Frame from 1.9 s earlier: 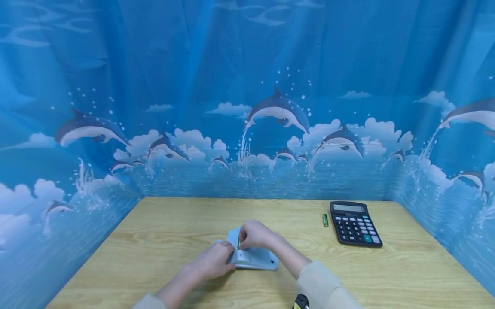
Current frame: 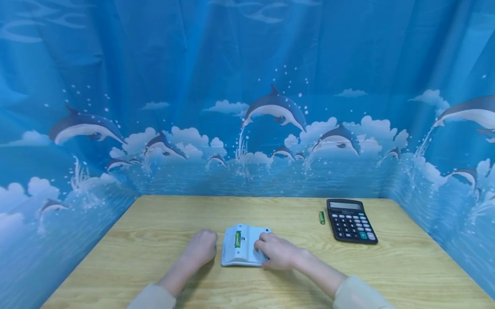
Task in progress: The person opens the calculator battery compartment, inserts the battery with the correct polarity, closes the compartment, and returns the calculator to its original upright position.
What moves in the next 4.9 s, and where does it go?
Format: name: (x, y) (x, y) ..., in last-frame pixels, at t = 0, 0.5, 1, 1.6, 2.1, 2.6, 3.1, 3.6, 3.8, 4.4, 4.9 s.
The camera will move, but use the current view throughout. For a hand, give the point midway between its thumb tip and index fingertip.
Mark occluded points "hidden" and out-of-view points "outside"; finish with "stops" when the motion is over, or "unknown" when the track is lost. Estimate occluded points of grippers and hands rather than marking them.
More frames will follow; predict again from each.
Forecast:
light blue battery cover: hidden hidden hidden (213, 238) (212, 238) (216, 241) (226, 240) (232, 239) (233, 239) (238, 235) (239, 236)
left hand: (210, 247) (210, 246) (208, 243) (209, 240) (213, 240) (219, 235) (229, 233) (237, 233) (238, 234) (240, 234) (242, 236)

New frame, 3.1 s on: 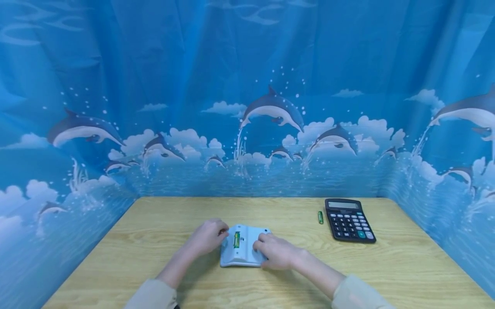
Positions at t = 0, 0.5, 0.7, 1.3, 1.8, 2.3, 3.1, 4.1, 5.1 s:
light blue battery cover: (225, 240) (231, 240) (232, 240) (236, 236) (238, 237) stops
left hand: (227, 233) (236, 234) (237, 234) (239, 235) (241, 237) (242, 239) (243, 241) (238, 243) (238, 243)

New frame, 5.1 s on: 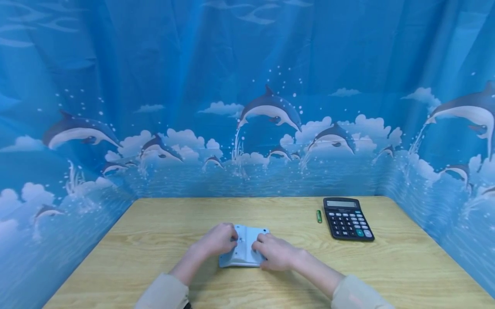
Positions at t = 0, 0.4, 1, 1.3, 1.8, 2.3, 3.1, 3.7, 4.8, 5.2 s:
light blue calculator: (245, 247) (245, 247) (245, 247) (245, 247) (246, 247) (245, 247) (244, 247) (243, 236) (237, 226) (231, 221)
left hand: (237, 243) (236, 243) (230, 231) (234, 228) (235, 229) (234, 228) (232, 229) (227, 227) (209, 205) (213, 224)
right hand: (255, 259) (255, 259) (254, 261) (253, 259) (253, 258) (254, 257) (253, 255) (255, 240) (249, 228) (242, 223)

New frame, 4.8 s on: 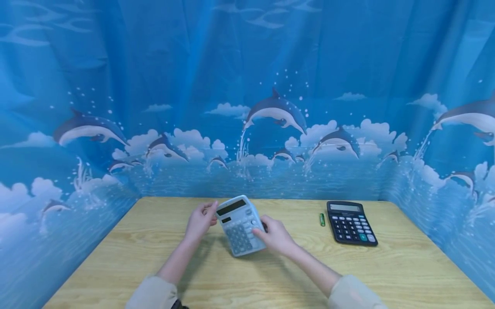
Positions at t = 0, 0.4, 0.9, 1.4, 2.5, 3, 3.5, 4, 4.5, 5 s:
light blue calculator: (241, 227) (235, 222) (224, 219) (207, 220) (197, 227) stops
left hand: (214, 205) (217, 224) (203, 222) (187, 223) (177, 232) (175, 232) (175, 232) (176, 232) (200, 219) (239, 221)
right hand: (252, 228) (246, 223) (233, 225) (218, 228) (208, 239) (208, 241) (210, 243) (211, 241) (224, 221) (252, 206)

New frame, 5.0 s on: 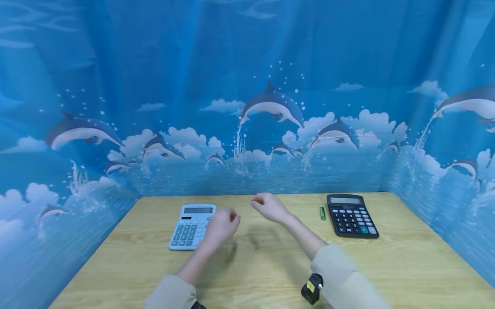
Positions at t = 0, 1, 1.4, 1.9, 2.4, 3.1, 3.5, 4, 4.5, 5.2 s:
black calculator: (351, 215) (351, 215) (351, 215) (352, 216) (352, 216) (351, 216) (350, 217) (353, 218) (343, 210) (315, 204)
left hand: (238, 219) (297, 224) (316, 225) (332, 231) (336, 236) (340, 236) (340, 233) (340, 232) (330, 226) (300, 221)
right hand: (250, 202) (335, 189) (350, 192) (358, 198) (360, 202) (364, 214) (366, 215) (365, 212) (353, 203) (328, 198)

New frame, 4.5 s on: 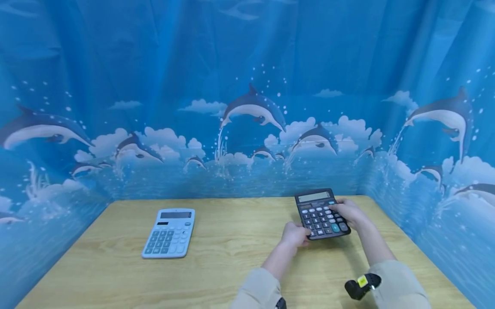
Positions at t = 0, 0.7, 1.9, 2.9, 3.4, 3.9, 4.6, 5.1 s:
black calculator: (322, 214) (295, 208) (263, 217) (255, 220) (253, 223) (253, 227) (253, 230) (252, 234)
left hand: (309, 230) (280, 225) (241, 220) (236, 219) (236, 222) (235, 225) (234, 231) (233, 239)
right hand: (332, 206) (308, 202) (282, 211) (275, 223) (275, 228) (271, 231) (269, 233) (271, 237)

